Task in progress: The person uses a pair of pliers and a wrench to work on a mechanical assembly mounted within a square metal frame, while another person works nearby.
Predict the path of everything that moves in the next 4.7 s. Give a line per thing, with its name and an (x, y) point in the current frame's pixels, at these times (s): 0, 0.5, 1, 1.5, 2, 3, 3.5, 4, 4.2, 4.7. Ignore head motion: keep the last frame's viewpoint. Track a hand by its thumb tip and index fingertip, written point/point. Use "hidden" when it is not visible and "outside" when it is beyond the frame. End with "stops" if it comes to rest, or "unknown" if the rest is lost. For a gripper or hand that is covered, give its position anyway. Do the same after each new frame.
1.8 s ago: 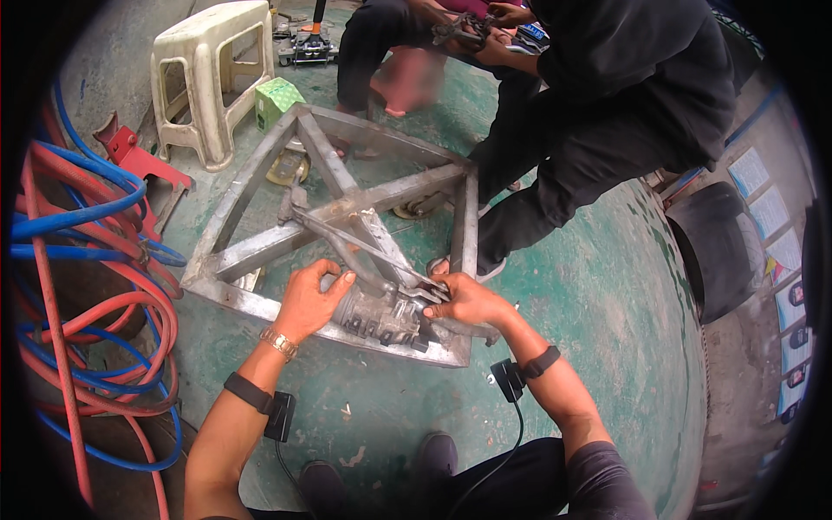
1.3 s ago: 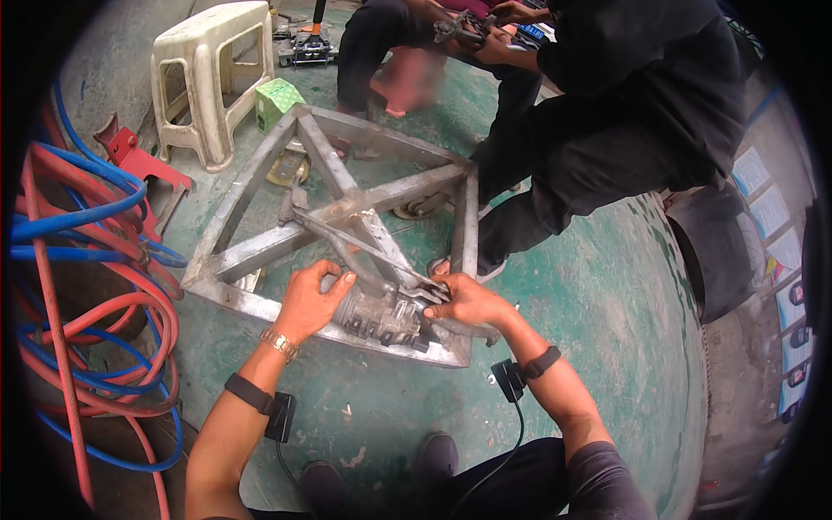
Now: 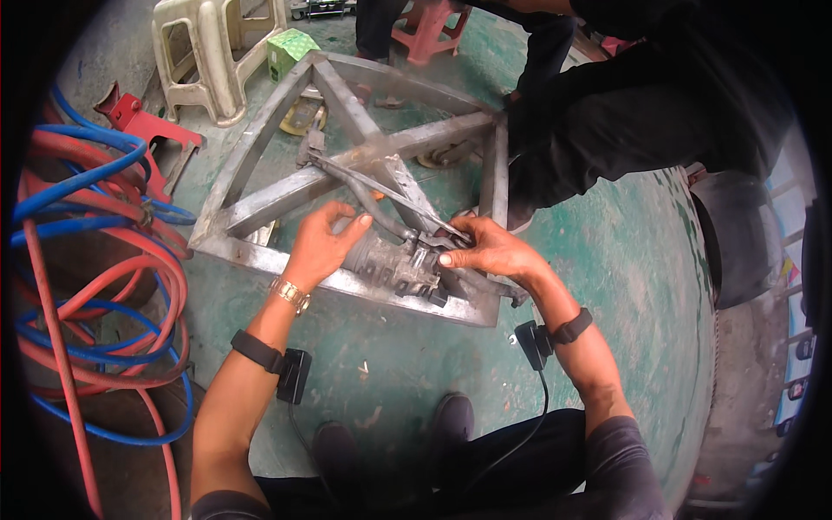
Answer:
right hand: (440, 264)/(443, 236) (442, 246)/(439, 232) (446, 249)/(441, 234) (440, 245)/(444, 230) (443, 262)/(453, 225) (443, 269)/(452, 245) stops

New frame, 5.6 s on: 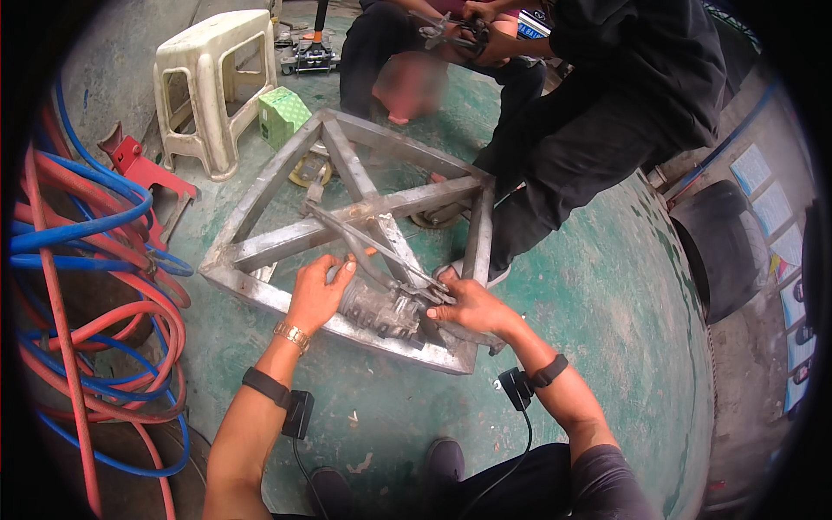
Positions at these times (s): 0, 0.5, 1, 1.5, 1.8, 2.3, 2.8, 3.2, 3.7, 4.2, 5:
grey wiper motor and linkage assembly: (394, 307) (395, 307) (395, 307) (395, 307) (394, 307) (400, 293) (406, 293) (379, 299) (352, 316) (344, 289) (152, 238)
right hand: (428, 316)/(434, 294) (428, 315)/(434, 293) (428, 314)/(433, 295) (428, 316)/(434, 296) (440, 330)/(441, 297) (455, 328)/(448, 310) (463, 342)/(437, 334) (444, 345)/(405, 335) (407, 369)/(370, 369) (409, 367)/(365, 351) (341, 377)/(305, 315)

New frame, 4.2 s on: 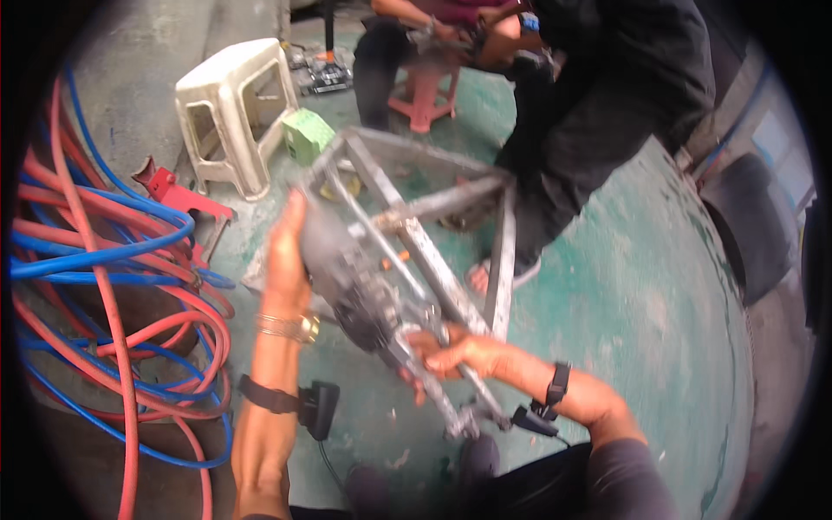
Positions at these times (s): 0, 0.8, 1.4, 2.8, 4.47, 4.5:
grey wiper motor and linkage assembly: (369, 296) (200, 272) (149, 324) (164, 321) (430, 249) (430, 249)
left hand: (291, 200)/(309, 194) (114, 309)/(226, 181) unknown
right hand: (431, 364)/(393, 350) (351, 369)/(325, 322) (322, 422)/(312, 368) (339, 420)/(333, 378) (463, 284)/(468, 276) (462, 284)/(467, 276)

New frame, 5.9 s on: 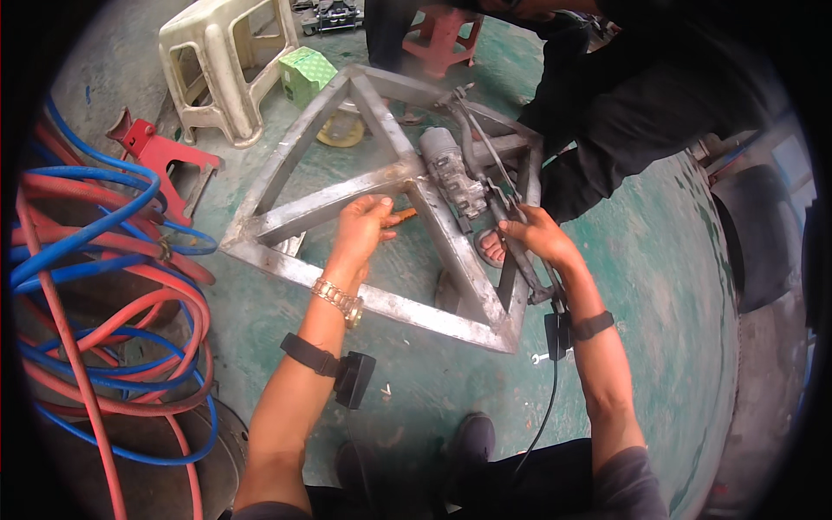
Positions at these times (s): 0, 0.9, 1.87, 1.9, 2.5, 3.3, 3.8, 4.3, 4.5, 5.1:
grey wiper motor and linkage assembly: (469, 192) (466, 193) (467, 195) (467, 194) (455, 213) (462, 210) (462, 212) (463, 212) (463, 212) (469, 214)
left hand: (390, 198)/(388, 200) (368, 213)/(370, 218) (453, 185)/(426, 196) (450, 184)/(425, 194) (432, 202)/(415, 214) (444, 200)/(424, 208) (446, 200)/(424, 210) (448, 196)/(426, 207) (448, 198)/(427, 207) (458, 200)/(429, 208)
right hand: (504, 222)/(511, 208) (516, 214)/(531, 185) (506, 229)/(505, 200) (508, 227)/(506, 199) (499, 239)/(497, 207) (517, 241)/(517, 204) (512, 234)/(515, 204) (513, 241)/(506, 208) (519, 238)/(518, 210) (528, 221)/(536, 205)

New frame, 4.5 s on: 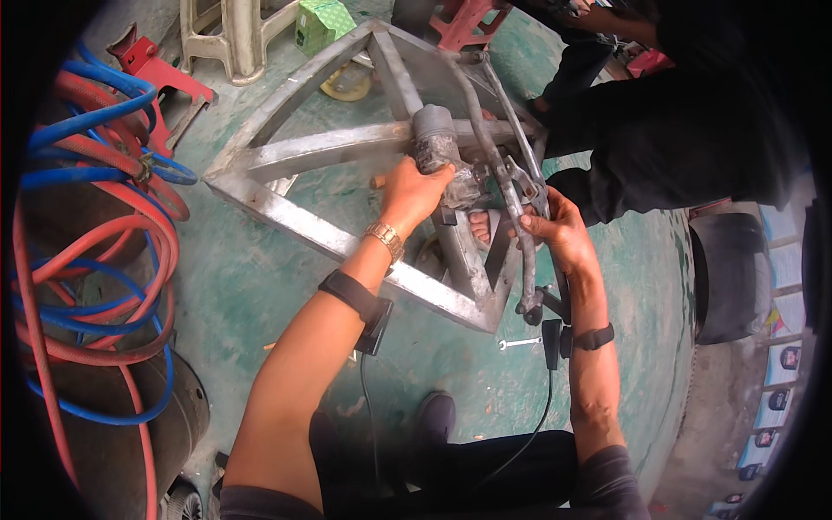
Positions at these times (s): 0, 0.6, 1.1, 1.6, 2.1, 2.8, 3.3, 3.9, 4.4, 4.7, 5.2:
grey wiper motor and linkage assembly: (465, 183) (476, 189) (476, 187) (479, 182) (469, 184) (465, 185) (463, 187) (467, 190) (473, 189) (488, 179) (488, 179)
left hand: (453, 167)/(427, 173) (463, 170)/(429, 175) (457, 170)/(437, 180) (451, 170)/(439, 182) (450, 170)/(439, 185) (446, 172)/(431, 183) (446, 173)/(434, 183) (452, 162)/(432, 173) (452, 165)/(435, 183) (435, 143)/(415, 168) (296, 56)/(418, 66)
right hand: (521, 218)/(521, 192) (529, 205)/(540, 191) (548, 190)/(549, 172) (563, 154)/(560, 136) (530, 202)/(528, 177) (516, 218)/(525, 169) (508, 214)/(510, 174) (497, 222)/(511, 188) (513, 217)/(531, 188) (545, 200)/(553, 178) (629, 196)/(586, 138)

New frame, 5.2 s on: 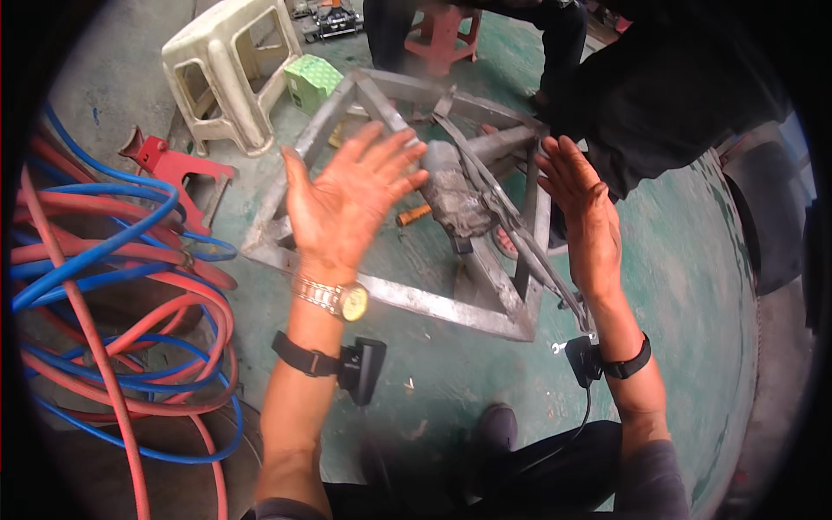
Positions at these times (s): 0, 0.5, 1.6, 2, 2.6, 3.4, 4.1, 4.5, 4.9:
left hand: (281, 144)/(385, 119) (329, 145)/(434, 127) (492, 283)/(496, 255) (495, 278)/(493, 253) (496, 275)/(490, 255) (489, 277)/(492, 260) (492, 274)/(490, 263) stops
right hand: (607, 182)/(559, 133) (349, 250)/(350, 140) (359, 397)/(376, 312) (361, 388)/(378, 311) (365, 388)/(375, 314) (367, 385)/(377, 312) (368, 382)/(382, 316) (368, 380)/(381, 315) (369, 380)/(378, 306)

